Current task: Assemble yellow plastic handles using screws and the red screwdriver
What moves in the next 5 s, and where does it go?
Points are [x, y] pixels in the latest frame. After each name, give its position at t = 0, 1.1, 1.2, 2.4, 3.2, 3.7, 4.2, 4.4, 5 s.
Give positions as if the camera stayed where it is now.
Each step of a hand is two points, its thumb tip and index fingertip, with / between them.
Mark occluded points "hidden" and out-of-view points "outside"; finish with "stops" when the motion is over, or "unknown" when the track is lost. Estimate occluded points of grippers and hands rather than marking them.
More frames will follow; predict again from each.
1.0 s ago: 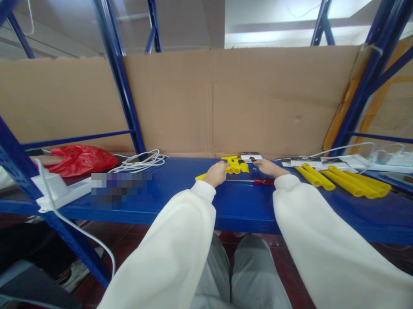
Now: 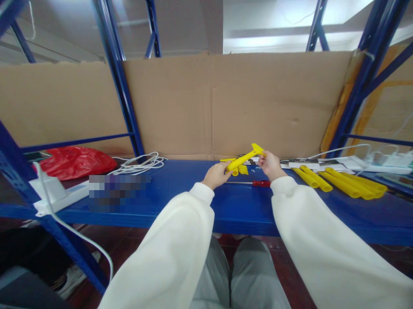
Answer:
yellow plastic scraper handle: [244, 159] [221, 166] stops
yellow plastic scraper handle: [316, 178] [316, 178] [316, 178] [316, 178] [316, 178] [316, 178] [307, 171] [303, 156] [235, 165]
black and white card sleeve: [301, 165] [301, 165] [301, 165] [301, 165] [301, 165] [301, 165] [300, 165] [296, 147] [225, 158]
left hand: [229, 172]/[232, 162] [220, 174]/[221, 166] [220, 174]/[222, 167] [224, 173]/[224, 166] [219, 170]/[225, 169] [220, 169]/[226, 169] [221, 170]/[226, 169] [221, 170]/[226, 168] [225, 161]/[224, 160]
right hand: [258, 147]/[262, 151] [255, 145]/[254, 150] stops

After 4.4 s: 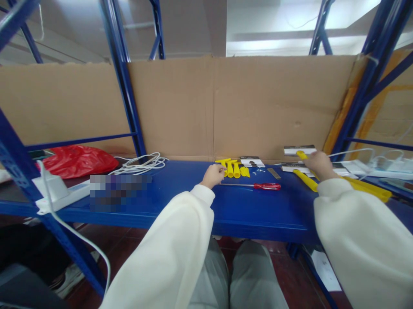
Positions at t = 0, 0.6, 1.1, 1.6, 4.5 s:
yellow plastic scraper handle: [308, 160] [237, 167] [235, 174] [221, 169] [210, 167]
black and white card sleeve: [299, 150] [227, 160] [230, 162] [222, 163] [254, 156]
left hand: [222, 171]/[227, 170] [226, 163]/[226, 162] [227, 158]/[230, 161] [207, 147]/[215, 152] [212, 158]/[204, 154]
right hand: [302, 161]/[304, 157] [235, 169]/[237, 159] [230, 168]/[234, 157] [230, 161]/[234, 167] [261, 152]/[268, 151]

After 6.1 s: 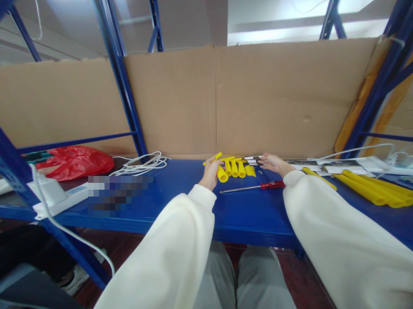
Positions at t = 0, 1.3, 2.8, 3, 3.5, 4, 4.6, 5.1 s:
yellow plastic scraper handle: [219, 170] [216, 177] [214, 183] stops
red-handled screwdriver: [262, 186] [262, 186] [263, 168] stops
left hand: [222, 162]/[217, 155] [224, 163]/[224, 163] [221, 172]/[223, 172] [222, 174]/[223, 174] [221, 174]/[222, 174] [222, 174]/[224, 175] [223, 177]/[223, 177] [223, 177]/[224, 177]
right hand: [260, 159]/[259, 153] [260, 174]/[264, 177] [261, 172]/[264, 170] [263, 172]/[265, 170] [264, 172]/[266, 171] [264, 172]/[266, 171] [265, 171]/[265, 170] [268, 169]/[266, 169]

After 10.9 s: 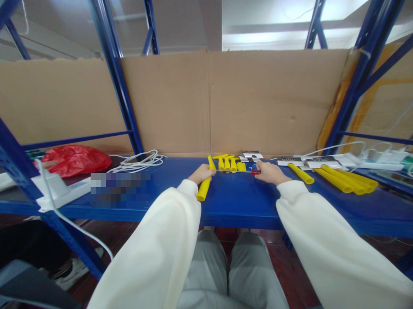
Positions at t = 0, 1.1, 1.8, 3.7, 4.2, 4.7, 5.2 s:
yellow plastic scraper handle: [206, 182] [214, 182] [218, 184] [223, 179] [242, 171] [232, 168] [205, 171]
red-handled screwdriver: [253, 173] [241, 179] stops
left hand: [213, 175]/[214, 176] [224, 174]/[227, 173] [229, 177]/[230, 177] [236, 167]/[236, 169] [248, 160]/[249, 163] [235, 154]/[237, 155] [209, 157]/[210, 159]
right hand: [256, 174]/[256, 171] [235, 171]/[232, 169] [237, 169]/[234, 171] [263, 164]/[260, 165] [261, 166]/[257, 168] [262, 170]/[255, 171] [261, 171]/[254, 174]

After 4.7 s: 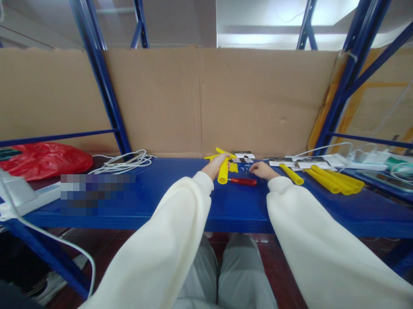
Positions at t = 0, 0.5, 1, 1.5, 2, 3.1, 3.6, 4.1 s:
yellow plastic scraper handle: [224, 168] [196, 172] [197, 174] [198, 175] [202, 185] [200, 184] [195, 178] [196, 176]
left hand: [227, 155]/[230, 155] [200, 158]/[201, 159] [201, 159]/[201, 161] [203, 159]/[202, 162] [217, 172]/[217, 172] [212, 170]/[212, 166] [198, 165]/[192, 159] [199, 168]/[197, 161]
right hand: [255, 171]/[247, 172] [254, 171]/[246, 175] [251, 171]/[242, 172] [249, 170]/[241, 172] [249, 171]/[241, 171] [248, 171]/[242, 171] [241, 166]/[243, 173] [234, 183]/[239, 182]

